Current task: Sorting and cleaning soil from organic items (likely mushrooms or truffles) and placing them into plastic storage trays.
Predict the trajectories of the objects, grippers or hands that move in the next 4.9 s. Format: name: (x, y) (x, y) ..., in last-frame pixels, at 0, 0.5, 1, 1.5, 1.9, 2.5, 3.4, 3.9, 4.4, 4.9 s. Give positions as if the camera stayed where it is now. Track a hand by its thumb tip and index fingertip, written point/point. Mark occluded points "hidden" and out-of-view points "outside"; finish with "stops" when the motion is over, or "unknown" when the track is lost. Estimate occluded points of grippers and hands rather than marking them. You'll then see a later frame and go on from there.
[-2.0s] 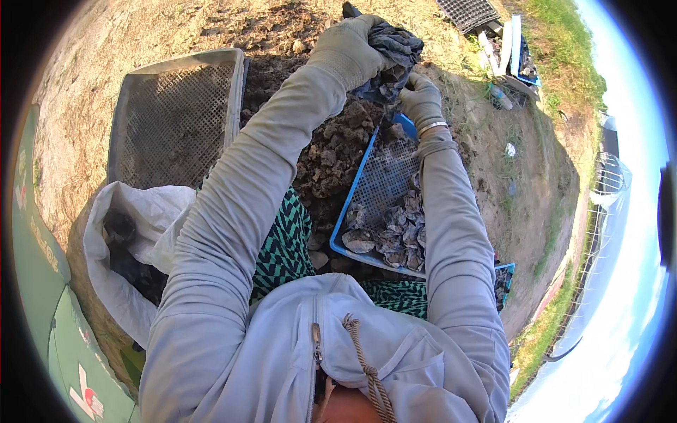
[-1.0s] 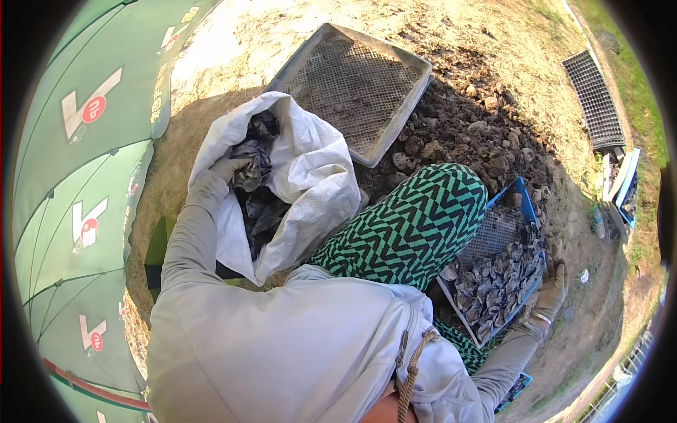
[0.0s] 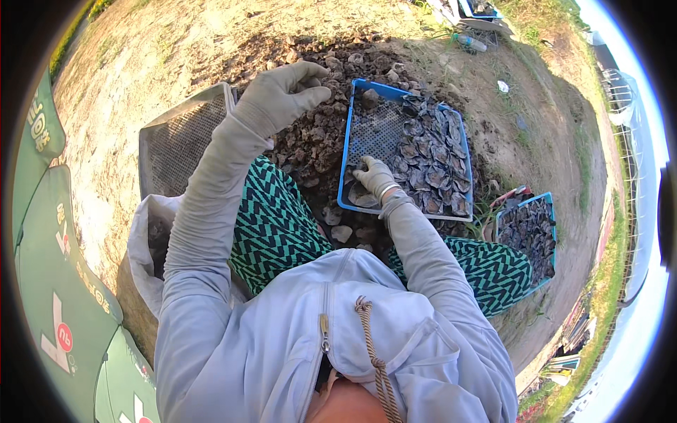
bunch of black plastic nursery pots: (360, 172) (349, 133) (332, 120) (315, 88) (329, 97) (290, 66) (301, 69) (297, 53) (310, 84) (324, 74)
black plastic nursery pot: (362, 197) (362, 197) (362, 197) (362, 197) (362, 197) (357, 190) (334, 131) (319, 101) (326, 65) hidden
left hand: (325, 95)/(323, 77) (358, 109)/(360, 128) (340, 99)/(339, 103) (312, 63)/(318, 60) (327, 89)/(331, 85) (287, 49)/(288, 41) (301, 54)/(306, 49) (294, 41)/(296, 32) (310, 82)/(315, 78) (324, 67)/(328, 62)
right hand: (355, 173)/(360, 162) (372, 137)/(369, 133) (345, 132)/(341, 124) (337, 115)/(334, 110) (333, 94)/(334, 85) (345, 185)/(356, 184) (320, 130)/(324, 124) (306, 88)/(313, 83) (330, 67)/(324, 69) (395, 160)/(407, 152)

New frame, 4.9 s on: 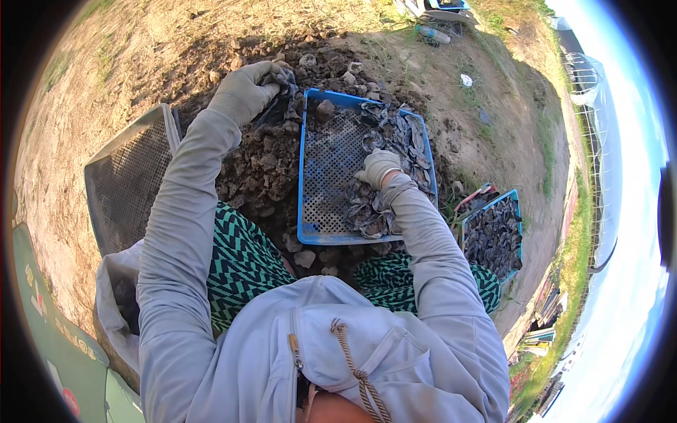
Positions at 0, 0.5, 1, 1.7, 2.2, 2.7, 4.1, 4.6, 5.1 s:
bunch of black plastic nursery pots: (279, 95) (263, 92) (283, 99) (284, 100) (285, 98) (279, 75) (254, 73) (240, 63) (285, 89)
black plastic nursery pot: (363, 188) (345, 145) (300, 95) hidden hidden hidden hidden hidden hidden
black plastic nursery pot: hidden hidden hidden (363, 211) (347, 128) (344, 44) hidden hidden hidden
black plastic nursery pot: hidden hidden hidden hidden hidden hidden (340, 192) (291, 50) hidden
left hand: (280, 87)/(284, 80) (269, 77)/(273, 64) (281, 83)/(287, 70) (280, 97)/(287, 85) (280, 93)/(288, 81) (272, 76)/(273, 57) (248, 70)/(255, 54) (235, 53)/(233, 31) (274, 76)/(279, 51)
right hand: (358, 176)/(370, 166) (346, 136)/(346, 130) (289, 66)/(287, 60) (354, 201)/(360, 187) (342, 124)/(345, 121) (343, 31)/(347, 30) (329, 189)/(333, 182) (304, 45)/(306, 42) (288, 49)/(281, 43)

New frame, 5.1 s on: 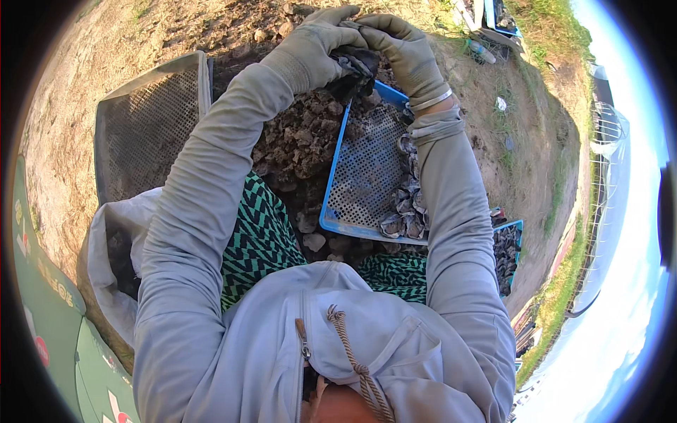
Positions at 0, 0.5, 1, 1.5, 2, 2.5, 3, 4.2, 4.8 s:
bunch of black plastic nursery pots: (353, 70) (347, 72) (348, 71) (348, 70) (354, 70) (350, 55) (319, 22) (359, 70) (374, 73)
black plastic nursery pot: hidden (394, 206) (395, 189) (381, 199) (375, 197) (338, 127) (340, 28) hidden hidden
black plastic nursery pot: hidden hidden hidden hidden hidden hidden hidden (412, 142) (385, 165)
left hand: (346, 52)/(360, 30) (345, 69)/(349, 50) (351, 64)/(356, 45) (344, 64)/(347, 45) (355, 67)/(358, 47) (350, 48)/(354, 34) (315, 11)/outside (352, 70)/(358, 45) (372, 71)/(376, 47)
right hand: (369, 31)/(362, 22) (387, 200)/(396, 187) (387, 181)/(390, 173) (380, 172)/(381, 166) (380, 204)/(382, 189) (352, 125)/(353, 118) (336, 33)/(341, 28) (403, 152)/(413, 134) (377, 153)/(380, 154)

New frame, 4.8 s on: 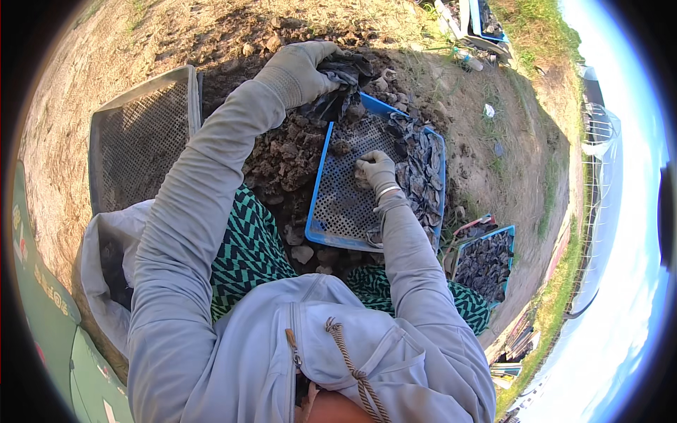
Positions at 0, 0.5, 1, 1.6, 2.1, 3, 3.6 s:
bunch of black plastic nursery pots: (341, 85) (301, 44) (312, 79) (322, 78) (321, 67) (325, 79) (322, 86)
black plastic nursery pot: (364, 174) (325, 64) (344, 46) hidden hidden hidden hidden
black plastic nursery pot: hidden hidden hidden (386, 123) (357, 143) hidden hidden
left hand: (339, 83)/(342, 59) (297, 42)/(291, 23) (306, 69)/(306, 43) (311, 81)/(314, 61) (317, 71)/(315, 48) (317, 83)/(323, 56) (320, 88)/(320, 39)
right hand: (355, 164)/(359, 163) (324, 55)/(328, 52) (361, 51)/(361, 48) (384, 134)/(391, 122) (370, 140)/(371, 138) (349, 140)/(353, 136) (340, 176)/(361, 158)

